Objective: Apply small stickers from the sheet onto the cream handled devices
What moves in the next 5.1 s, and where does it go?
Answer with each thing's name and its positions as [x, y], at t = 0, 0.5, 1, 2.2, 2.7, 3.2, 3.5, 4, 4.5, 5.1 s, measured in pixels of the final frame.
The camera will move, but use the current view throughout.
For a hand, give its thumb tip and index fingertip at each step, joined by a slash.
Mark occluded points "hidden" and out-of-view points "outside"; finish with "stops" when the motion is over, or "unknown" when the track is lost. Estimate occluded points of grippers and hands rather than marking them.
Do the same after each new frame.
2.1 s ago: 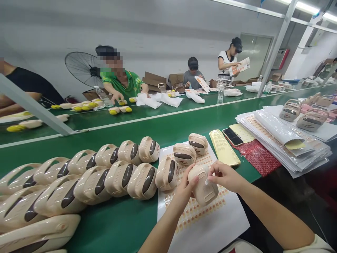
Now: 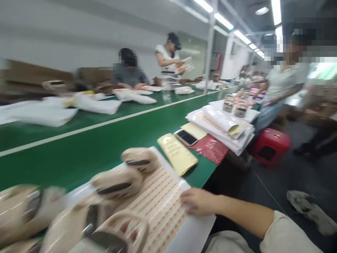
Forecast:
cream handled device: hidden hidden hidden [140, 229] [141, 229] [148, 225] [137, 250] outside outside outside

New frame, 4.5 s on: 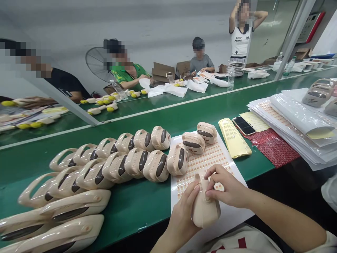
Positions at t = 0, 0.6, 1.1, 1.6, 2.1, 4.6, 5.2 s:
cream handled device: [205, 204] [202, 204] [200, 206] [192, 218] [157, 210] [116, 192] [116, 192]
cream handled device: [156, 166] [156, 166] [156, 166] [156, 166] [156, 166] [199, 192] [201, 182]
right hand: [206, 193]/[209, 195] [206, 195]/[207, 195] [199, 204]/[196, 174] [200, 182]/[206, 189] [165, 210]/[171, 207] [235, 136]/[234, 136] [223, 145]/[225, 147]

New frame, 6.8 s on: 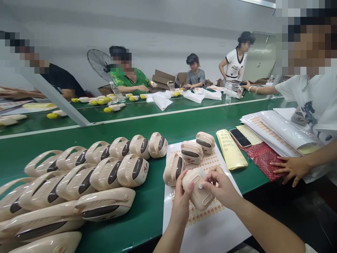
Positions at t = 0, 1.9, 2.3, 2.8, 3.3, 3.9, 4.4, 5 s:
cream handled device: [199, 188] hidden [152, 228] [162, 223] [184, 210] [184, 208] [177, 214] [189, 220]
right hand: [202, 184]/[204, 186] [228, 153]/[232, 144] [224, 198]/[218, 187] [223, 201]/[225, 206] [197, 202]/[201, 208] [196, 201]/[198, 188] [217, 203]/[212, 195] [214, 197]/[216, 201]

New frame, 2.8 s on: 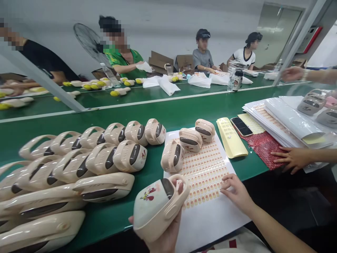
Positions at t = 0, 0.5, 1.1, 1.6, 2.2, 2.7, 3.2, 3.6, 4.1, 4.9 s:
cream handled device: [160, 206] [178, 199] [180, 196] [177, 197] [185, 208] [196, 209] [190, 207] [187, 211] [183, 210] [141, 230]
left hand: [141, 208]/[160, 181] [159, 205]/[174, 184] [162, 201]/[178, 182] [156, 204]/[175, 184] [188, 234]/[172, 184] [191, 225]/[190, 181] [186, 220]/[188, 183] [194, 215]/[189, 188] [190, 215]/[187, 187] [142, 223]/[152, 199]
right hand: [221, 188]/[223, 192] [195, 188]/[199, 195] [193, 187]/[196, 175] [215, 189]/[210, 182] [212, 184]/[214, 187] [193, 197]/[197, 198] [194, 196]/[192, 196] [193, 196]/[185, 180] [193, 186]/[182, 183] [177, 191]/[174, 194]

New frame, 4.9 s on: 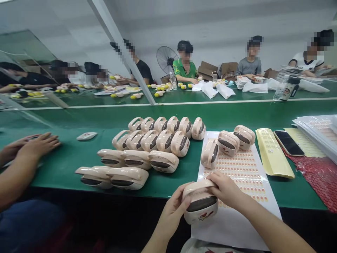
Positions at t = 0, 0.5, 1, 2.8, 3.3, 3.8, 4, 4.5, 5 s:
cream handled device: [200, 202] [159, 191] [152, 182] [160, 180] stops
cream handled device: [210, 153] [210, 153] [210, 153] [211, 179] [218, 184] [230, 178] [232, 178] [231, 178] [226, 175]
left hand: [186, 200]/[191, 184] [181, 191]/[138, 190] [168, 183]/[130, 179] [197, 179]/[206, 170] [205, 176]/[214, 170] [224, 167]/[219, 159] [226, 167]/[220, 158] [225, 167]/[220, 158] [219, 163]/[219, 158]
right hand: [211, 186]/[209, 188] [173, 193]/[172, 190] [215, 148]/[205, 144] [271, 152]/[269, 153] [270, 148]/[272, 151] [248, 165]/[250, 169] [235, 173]/[239, 177] [234, 172]/[236, 174] [251, 169]/[249, 171]

